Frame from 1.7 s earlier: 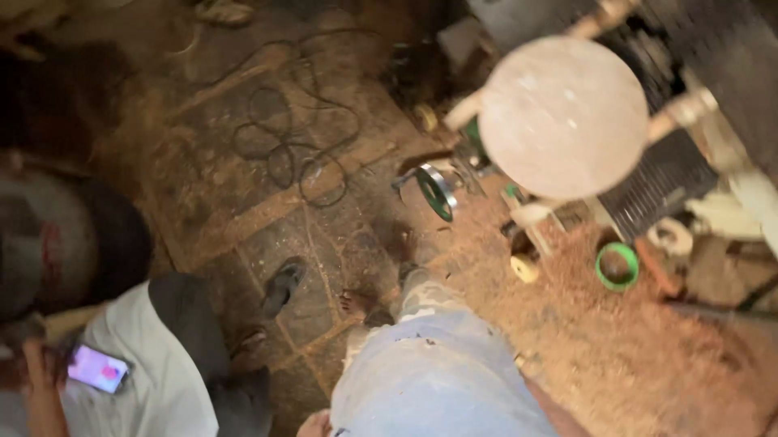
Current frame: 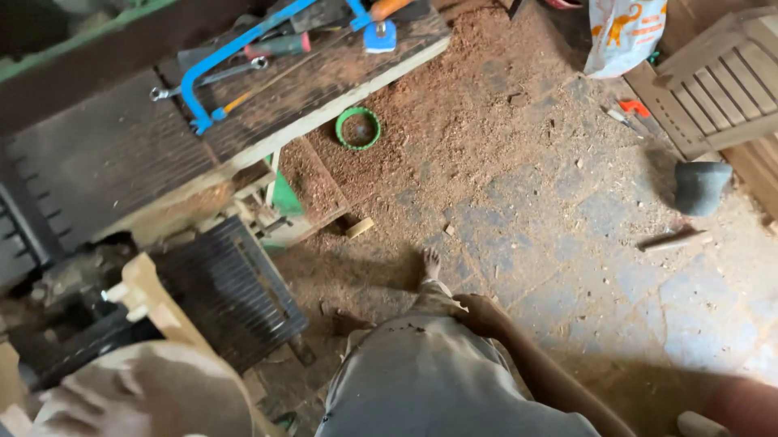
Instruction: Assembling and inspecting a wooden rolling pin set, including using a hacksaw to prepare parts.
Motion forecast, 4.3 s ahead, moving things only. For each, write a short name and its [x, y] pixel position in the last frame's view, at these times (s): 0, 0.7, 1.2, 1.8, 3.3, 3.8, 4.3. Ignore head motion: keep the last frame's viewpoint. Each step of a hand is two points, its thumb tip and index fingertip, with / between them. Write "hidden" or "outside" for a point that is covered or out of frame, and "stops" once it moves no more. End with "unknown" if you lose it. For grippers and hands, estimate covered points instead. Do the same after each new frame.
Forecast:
right hand: [452, 310]/[453, 299] [523, 218]/[522, 212] [517, 196]/[507, 197] [522, 92]/[520, 95] [519, 7]/[513, 12] outside outside

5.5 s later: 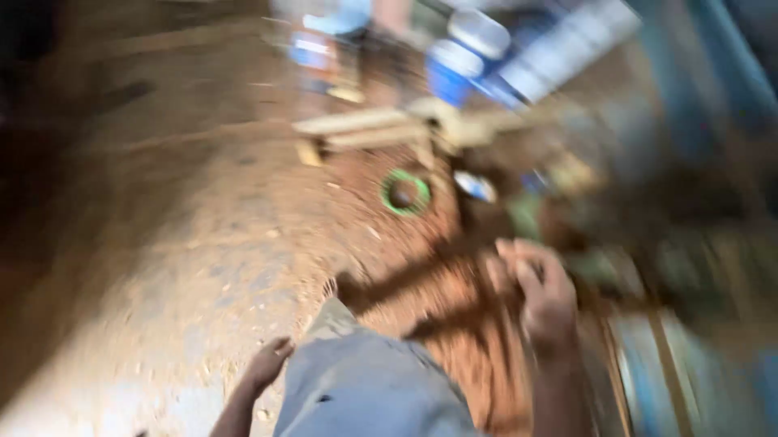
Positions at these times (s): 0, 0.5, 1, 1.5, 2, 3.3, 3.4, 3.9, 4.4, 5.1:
left hand: [291, 343]/[288, 337] [251, 342]/[253, 344] [158, 302]/[162, 305] [137, 214]/[150, 221] [103, 175]/[114, 175] unknown

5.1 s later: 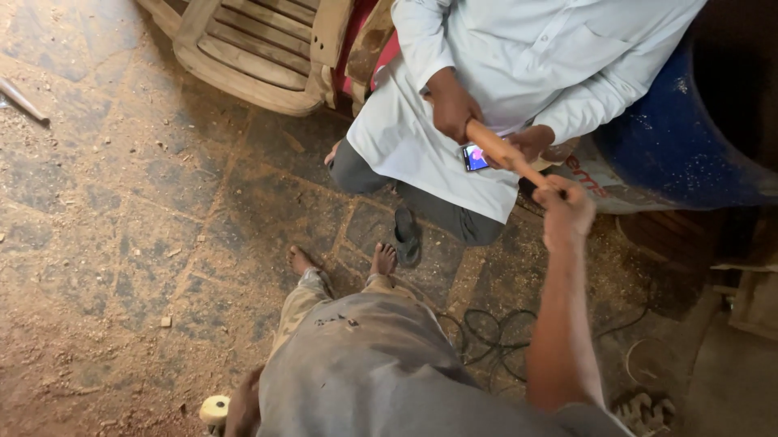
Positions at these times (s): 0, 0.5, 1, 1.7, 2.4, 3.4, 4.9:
wooden rolling pin: [496, 147] [518, 217] [390, 247] [328, 267] [83, 416] outside outside
left hand: [269, 373]/[268, 366] [342, 290]/[342, 267] [308, 236]/[325, 222] [260, 263]/[280, 246] [73, 404]/[78, 370] outside outside
right hand: [548, 186]/[552, 177] [652, 239]/[647, 232] [457, 240]/[463, 223] [404, 240]/[414, 227] [260, 292]/[256, 281] outside outside

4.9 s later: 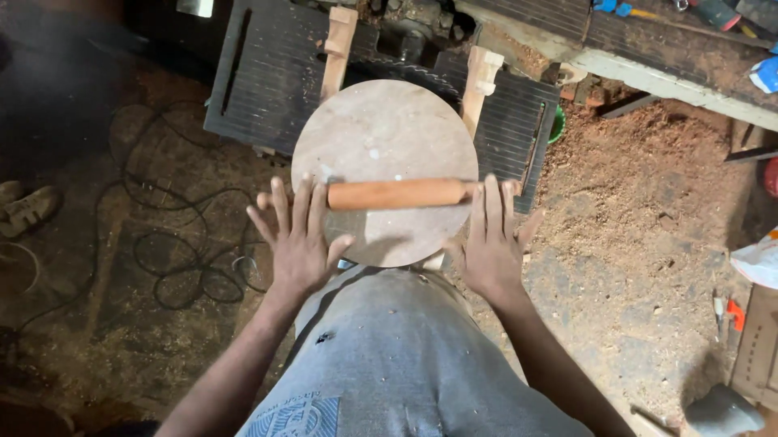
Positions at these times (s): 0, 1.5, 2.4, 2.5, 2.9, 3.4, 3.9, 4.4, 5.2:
wooden rolling pin: [394, 194] [387, 209] [384, 166] [382, 163] [411, 41] [407, 47] outside outside outside
round wooden rolling board with stand: [385, 172] [385, 172] [385, 172] [385, 172] [385, 172] [389, 171] [467, 157] [593, 88] [556, 15]
left hand: [345, 233]/[311, 175] [339, 262]/[305, 212] [309, 186]/[307, 152] [294, 169]/[300, 147] [301, 31]/outside [314, 147]/[305, 153] [394, 143]/[365, 130] [538, 98]/[504, 91] [537, 87]/[509, 94]
right hand: [445, 230]/[485, 183] [442, 246]/[464, 201] [473, 184]/[471, 162] [483, 178]/[481, 159] [521, 79]/[527, 58] [450, 186]/[457, 190] [553, 168]/[551, 167] [653, 75]/[646, 79] outside

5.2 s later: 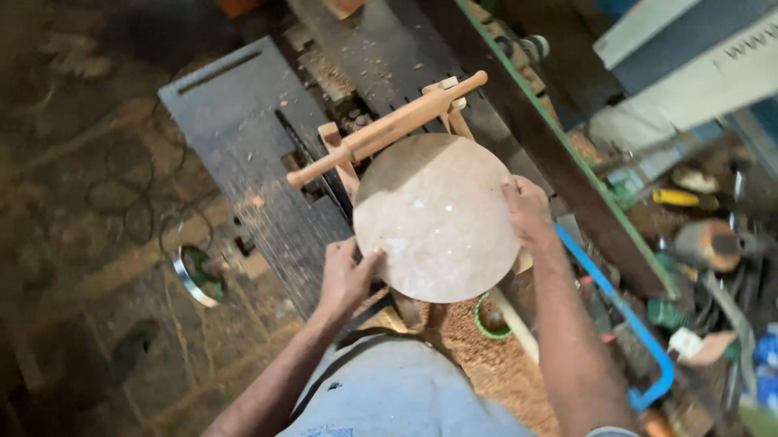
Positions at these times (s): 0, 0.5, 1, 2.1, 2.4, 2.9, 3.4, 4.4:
wooden rolling pin: [395, 126] [396, 129] [391, 124] [396, 117] [379, 121] [386, 119] stops
left hand: [377, 253]/[366, 244] [355, 236]/[332, 233] [296, 165]/[281, 155] [286, 149]/[280, 138] [275, 159]/[270, 148] [286, 155]/[280, 147] [288, 157]/[276, 145] [300, 180]/[271, 179]
right hand: [502, 183]/[503, 185] [497, 164]/[498, 162] [488, 79]/[483, 74] [485, 159]/[459, 160] [475, 154]/[451, 162] [473, 149]/[455, 161] [476, 80]/[470, 77] [488, 103]/[483, 106]

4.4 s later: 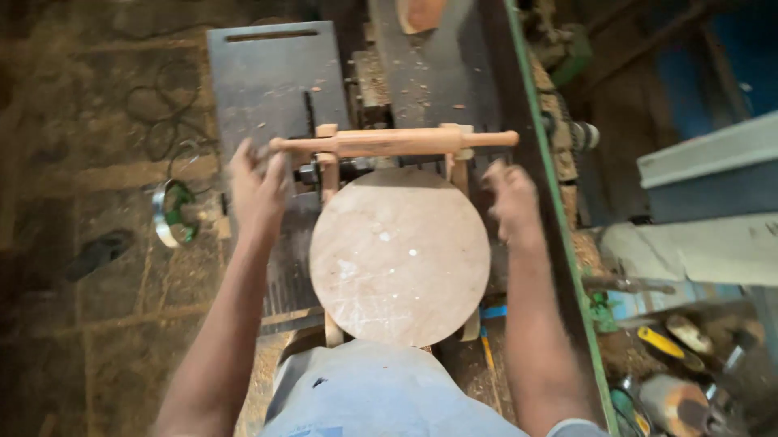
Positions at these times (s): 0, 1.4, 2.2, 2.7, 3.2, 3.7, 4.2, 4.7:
wooden rolling pin: [396, 142] [263, 226] [274, 209] [282, 205] [287, 210] [259, 217] [244, 225] [234, 229]
round wooden rolling board with stand: [400, 257] [246, 357] [237, 346] [230, 350] [240, 361] [245, 350] stops
left hand: [282, 162]/[258, 149] [149, 343]/[167, 336] [141, 327]/[158, 319] [131, 331]/[147, 319] [141, 345]/[157, 332] [148, 338]/[169, 327] [159, 338]/[167, 317] [156, 339]/[165, 317]
right hand: [501, 165]/[497, 166] [340, 328]/[346, 318] [385, 224]/[368, 237] [391, 222]/[377, 237] [381, 226]/[369, 229] [321, 284]/[341, 277] [231, 277]/[257, 239] [186, 255]/[208, 227]

